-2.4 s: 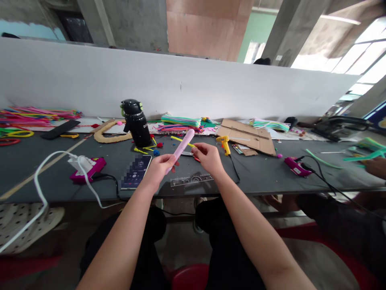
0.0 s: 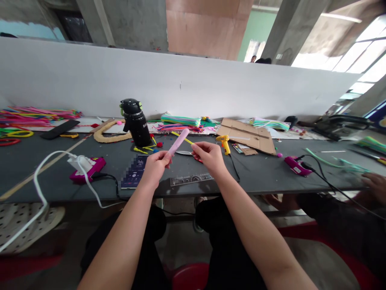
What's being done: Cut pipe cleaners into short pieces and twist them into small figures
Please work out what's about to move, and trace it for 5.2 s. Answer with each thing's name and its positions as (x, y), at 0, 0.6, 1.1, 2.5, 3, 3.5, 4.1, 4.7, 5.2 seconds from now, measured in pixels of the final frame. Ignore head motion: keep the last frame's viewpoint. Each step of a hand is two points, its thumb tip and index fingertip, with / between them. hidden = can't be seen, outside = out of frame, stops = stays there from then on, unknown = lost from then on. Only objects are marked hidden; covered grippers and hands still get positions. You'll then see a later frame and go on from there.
pink hair straightener: (176, 146) (172, 142) (178, 144) (163, 141) (175, 145) (180, 146) (152, 140) (183, 147) (182, 147)
left hand: (173, 154)/(173, 157) (170, 150)/(175, 151) (176, 152)/(177, 159) (163, 148)/(165, 154) (172, 153)/(175, 157) (178, 153)/(178, 162) (153, 143)/(157, 150) (180, 156)/(180, 163) (177, 154)/(177, 162)

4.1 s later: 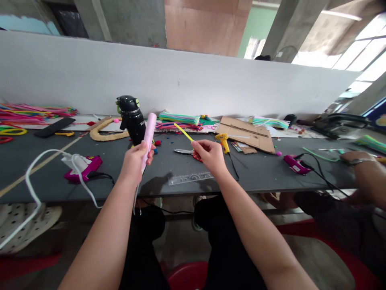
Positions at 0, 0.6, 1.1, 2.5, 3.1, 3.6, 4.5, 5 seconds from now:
pink hair straightener: (148, 138) (182, 146) (180, 146) (113, 157) stops
yellow pipe cleaner piece: (185, 133) (178, 135) (178, 136) (178, 138) (164, 151) (174, 155) (179, 160) (174, 161)
left hand: (151, 141)/(155, 149) (178, 154)/(179, 162) (175, 152)/(176, 161) (116, 159)/(109, 157) (163, 155)/(165, 152) (167, 160)/(167, 162) (180, 174)/(178, 180) (177, 163)/(178, 161)
right hand: (192, 142)/(192, 148) (187, 144)/(188, 151) (188, 144)/(189, 151) (187, 147)/(189, 153) (175, 160)/(178, 161) (181, 155)/(180, 152) (179, 154)/(179, 160) (177, 165)/(178, 170)

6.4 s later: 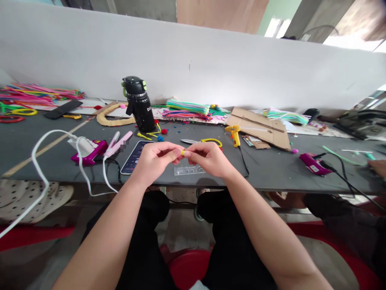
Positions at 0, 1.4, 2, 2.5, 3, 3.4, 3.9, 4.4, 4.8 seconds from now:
yellow pipe cleaner piece: (183, 153) (186, 156) (192, 149) (188, 149) (186, 149) (186, 149) (190, 147) (197, 139) (196, 140)
left hand: (183, 151)/(184, 151) (185, 157)/(182, 157) (191, 159)/(188, 159) (187, 159)/(185, 158) (188, 160)/(186, 160) (188, 160)/(186, 160) (189, 161)/(187, 159) (191, 152)/(189, 153) (186, 152)/(186, 156)
right hand: (184, 155)/(184, 160) (189, 158)/(190, 163) (189, 155)/(190, 157) (187, 157)/(189, 159) (188, 157)/(188, 159) (189, 157)/(188, 159) (189, 155)/(189, 157) (190, 147)/(192, 149) (188, 147)/(188, 148)

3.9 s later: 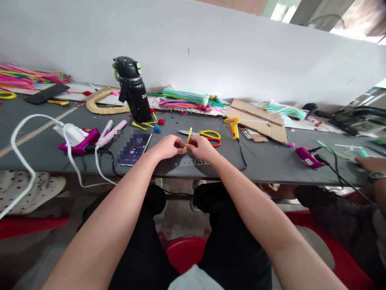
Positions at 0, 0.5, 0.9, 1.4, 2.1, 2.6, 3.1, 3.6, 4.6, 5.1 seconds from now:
yellow pipe cleaner piece: (189, 138) (197, 130) (195, 130) (195, 130) (195, 131) (199, 129) (197, 130) (191, 136) (186, 136) (184, 137)
left hand: (187, 152)/(185, 150) (190, 143)/(188, 145) (185, 143)/(185, 146) (183, 143)/(181, 147) (182, 141)/(179, 145) (185, 137)/(184, 140) (186, 138)/(184, 130) (178, 136)/(179, 137) (187, 137)/(184, 135) (181, 125)/(184, 127)
right hand: (187, 146)/(188, 148) (188, 137)/(191, 140) (187, 137)/(187, 139) (184, 136)/(185, 140) (183, 134)/(185, 139) (189, 131)/(190, 135) (193, 130)/(188, 128) (186, 139)/(184, 136) (185, 138)/(187, 142) (182, 137)/(182, 141)

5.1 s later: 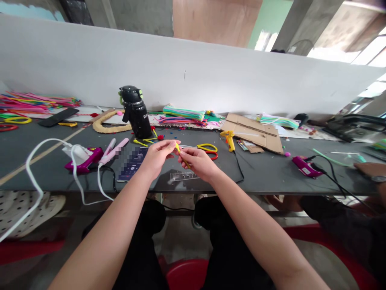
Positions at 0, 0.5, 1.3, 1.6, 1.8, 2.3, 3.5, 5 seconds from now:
yellow pipe cleaner piece: (180, 153) (174, 145) (166, 150) (168, 160) (176, 165) (177, 166) (177, 149) (177, 149)
yellow hot glue gun: (229, 139) (229, 139) (229, 139) (229, 139) (228, 137) (226, 132) (197, 152) (195, 153)
left hand: (178, 143)/(181, 143) (169, 137)/(172, 140) (171, 155)/(170, 164) (170, 164)/(169, 172) (174, 169)/(173, 176) (177, 168)/(178, 168) (177, 151)/(177, 157) (177, 150)/(178, 156)
right hand: (179, 154)/(179, 157) (176, 158)/(177, 160) (176, 167)/(187, 173) (215, 146)/(223, 145) (222, 144)/(233, 141) (218, 139)/(219, 140) (190, 159)/(195, 163) (191, 159)/(193, 161)

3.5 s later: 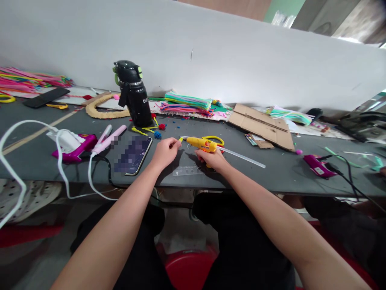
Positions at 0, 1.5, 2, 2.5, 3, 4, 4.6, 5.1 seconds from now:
yellow pipe cleaner piece: (180, 140) (180, 140) (180, 139) (180, 138) (177, 141) (175, 147) (171, 144) (168, 142)
yellow hot glue gun: (204, 145) (201, 145) (202, 144) (202, 144) (234, 133) stops
left hand: (181, 142)/(180, 149) (181, 141)/(181, 148) (180, 139)/(179, 148) (180, 139)/(179, 149) (177, 142)/(177, 150) (173, 150)/(172, 157) (170, 147)/(169, 154) (167, 146)/(166, 152)
right hand: (195, 152)/(200, 157) (196, 152)/(198, 154) (197, 153)/(199, 155) (196, 153)/(199, 155) (221, 137)/(225, 138) (232, 145)/(236, 142) (221, 146)/(228, 152) (191, 129)/(189, 129)

